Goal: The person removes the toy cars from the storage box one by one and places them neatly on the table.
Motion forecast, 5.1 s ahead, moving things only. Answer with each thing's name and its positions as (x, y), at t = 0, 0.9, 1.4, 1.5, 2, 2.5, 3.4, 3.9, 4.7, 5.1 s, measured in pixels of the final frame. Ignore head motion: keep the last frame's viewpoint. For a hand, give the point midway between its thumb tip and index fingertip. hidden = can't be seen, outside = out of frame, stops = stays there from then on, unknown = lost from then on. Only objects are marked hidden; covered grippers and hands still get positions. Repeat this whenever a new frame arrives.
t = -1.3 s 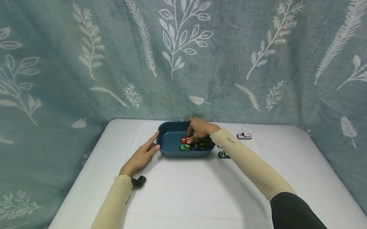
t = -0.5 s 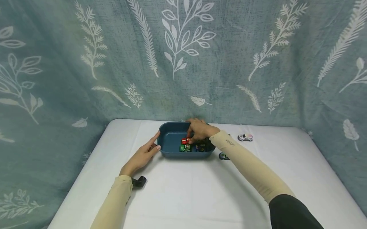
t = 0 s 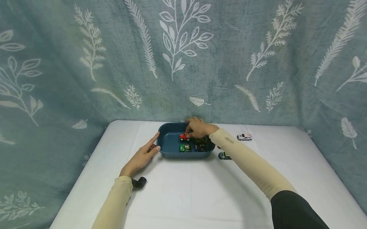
red toy car: (185, 137) (206, 126) (229, 128) (233, 129) (245, 138) (249, 146) stops
right hand: (190, 135) (210, 125) (232, 127) (236, 128) (248, 137) (252, 143) (250, 144) (230, 134) (191, 123) (189, 138)

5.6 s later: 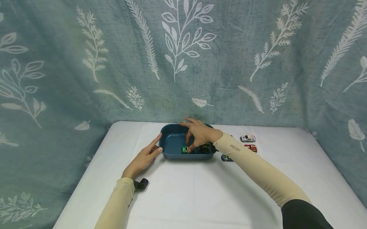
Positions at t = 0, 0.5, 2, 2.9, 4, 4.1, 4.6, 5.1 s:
bright green toy car: (186, 150) (187, 150) (187, 140) (238, 138) (256, 158) stops
right hand: (192, 148) (193, 149) (193, 140) (243, 138) (259, 156) stops

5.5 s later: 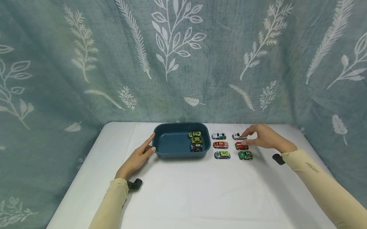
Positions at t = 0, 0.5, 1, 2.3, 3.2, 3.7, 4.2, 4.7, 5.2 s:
long green camouflage toy car: (194, 134) (194, 134) (194, 134) (194, 135) (203, 119) (227, 119) (251, 124) (259, 135) (258, 136)
right hand: (243, 139) (212, 126) (201, 129) (200, 133) (210, 118) (233, 117) (256, 122) (263, 132) (263, 134)

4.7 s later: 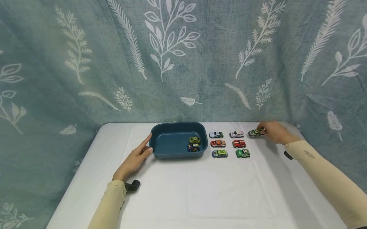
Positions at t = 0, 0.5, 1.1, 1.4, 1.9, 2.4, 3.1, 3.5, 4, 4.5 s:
right hand: (260, 130) (259, 132) (260, 132) (257, 126) (229, 122) (205, 131) (196, 137) (196, 138) (196, 139) (195, 134)

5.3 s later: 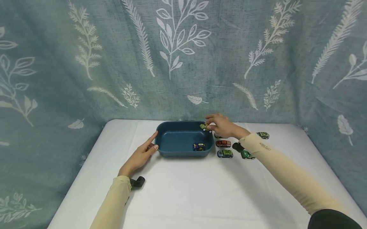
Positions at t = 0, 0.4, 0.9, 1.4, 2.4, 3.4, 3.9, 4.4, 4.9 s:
short olive camouflage toy car: (206, 127) (226, 126) (252, 131) (264, 139) (265, 143) stops
right hand: (210, 126) (228, 125) (251, 130) (265, 138) (265, 141) (248, 132) (213, 131) (201, 140) (203, 145)

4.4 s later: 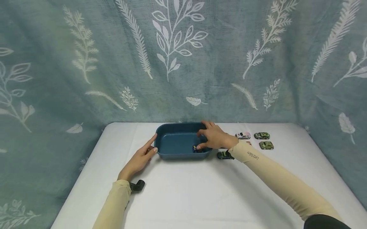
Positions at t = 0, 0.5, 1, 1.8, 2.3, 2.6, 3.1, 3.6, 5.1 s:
dark blue toy car: (198, 149) (199, 149) (198, 147) (198, 137) (217, 128) (228, 129) (250, 137) (270, 151) (271, 156)
right hand: (201, 141) (203, 146) (203, 146) (203, 135) (223, 128) (234, 129) (254, 136) (273, 149) (273, 153)

